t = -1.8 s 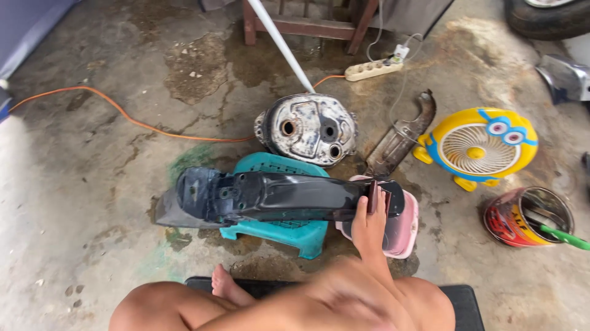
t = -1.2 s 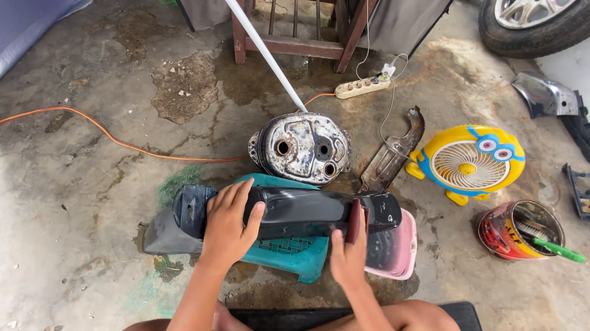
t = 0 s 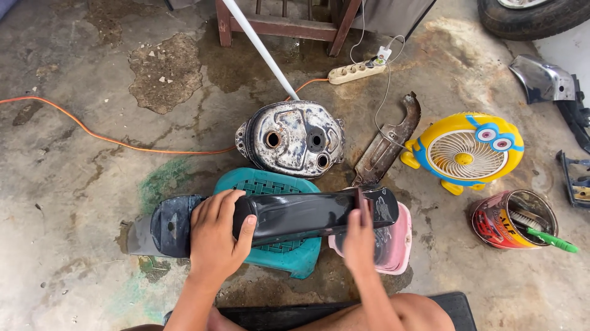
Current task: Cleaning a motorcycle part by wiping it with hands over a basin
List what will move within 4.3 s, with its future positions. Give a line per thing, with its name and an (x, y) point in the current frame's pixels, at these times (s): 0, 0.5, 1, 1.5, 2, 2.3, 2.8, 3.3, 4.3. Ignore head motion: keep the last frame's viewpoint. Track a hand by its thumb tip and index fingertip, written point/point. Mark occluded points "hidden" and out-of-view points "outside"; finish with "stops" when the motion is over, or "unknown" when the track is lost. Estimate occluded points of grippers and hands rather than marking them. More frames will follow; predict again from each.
dark red sandpaper piece: (361, 206) (336, 226) (363, 210) (363, 210) (352, 215) (302, 225) (357, 206) (295, 214) (308, 202)
left hand: (250, 216)/(243, 194) (252, 218)/(242, 195) (254, 219)/(245, 196) (259, 224)/(253, 202) (233, 217)/(256, 199) (228, 213)/(253, 195) (215, 213)/(233, 184) (209, 216)/(215, 180) (222, 219)/(209, 181)
right hand: (355, 212)/(363, 199) (321, 241)/(342, 202) (344, 217)/(362, 199) (354, 216)/(369, 204) (330, 230)/(354, 204) (274, 267)/(311, 204) (346, 220)/(358, 194) (271, 242)/(297, 190) (291, 219)/(303, 182)

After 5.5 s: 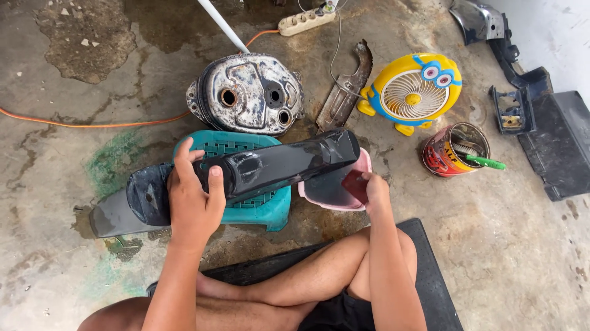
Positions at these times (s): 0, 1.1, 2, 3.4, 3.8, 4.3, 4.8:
dark red sandpaper piece: (356, 185) (325, 154) (325, 146) (319, 162) (329, 148) (316, 165) (332, 150)
left hand: (215, 170)/(190, 141) (251, 198)/(216, 151) (254, 201)/(226, 156) stops
right hand: (360, 176)/(363, 178) (309, 165)/(324, 143) (324, 159)/(326, 140) (304, 179)/(320, 150) (310, 158)/(323, 141) (304, 175)/(321, 147) (319, 153)/(330, 140)

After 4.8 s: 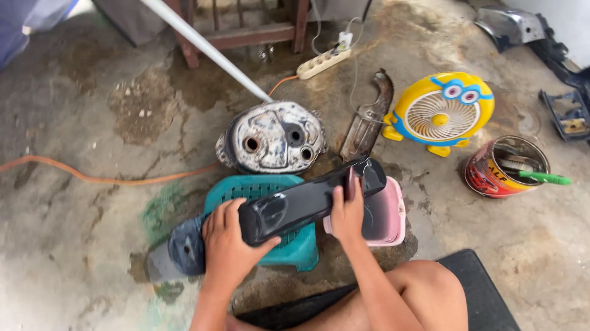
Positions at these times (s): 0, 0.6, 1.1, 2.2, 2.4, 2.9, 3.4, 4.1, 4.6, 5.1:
black plastic motorcycle fender: (265, 218) (272, 214) (271, 217) (259, 221) (257, 219) (258, 222) (249, 224) (259, 216) (270, 214) (271, 213)
dark red sandpaper piece: (352, 184) (335, 191) (347, 184) (351, 182) (346, 188) (350, 180) (334, 195) (335, 187) (351, 179) (338, 189)
right hand: (338, 189)/(350, 173) (319, 201)/(336, 176) (340, 186)/(345, 169) (349, 189)/(344, 176) (344, 192)/(341, 179) (353, 185)/(349, 180) (321, 202)/(335, 176) (322, 197)/(339, 174) (337, 183)/(345, 167) (329, 197)/(340, 177)

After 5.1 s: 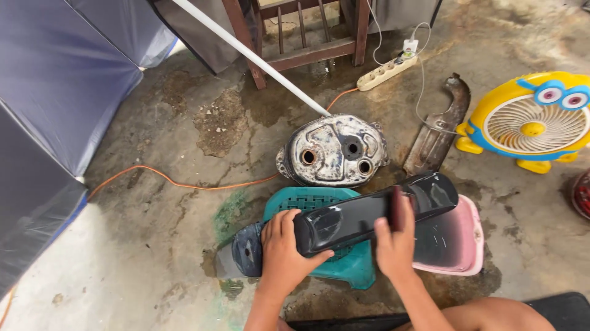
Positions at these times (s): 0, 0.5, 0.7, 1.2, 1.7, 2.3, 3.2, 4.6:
black plastic motorcycle fender: (324, 228) (323, 230) (320, 228) (318, 232) (315, 232) stops
dark red sandpaper piece: (398, 208) (414, 198) (405, 205) (410, 201) (412, 196) (412, 195) (414, 194) (411, 198)
right hand: (387, 216)/(401, 194) (407, 203)/(410, 191) (396, 209)/(403, 192) (406, 205)/(405, 192) (411, 201)/(405, 187) (405, 201)/(408, 187) (409, 200)/(405, 193) (403, 204)/(406, 189)

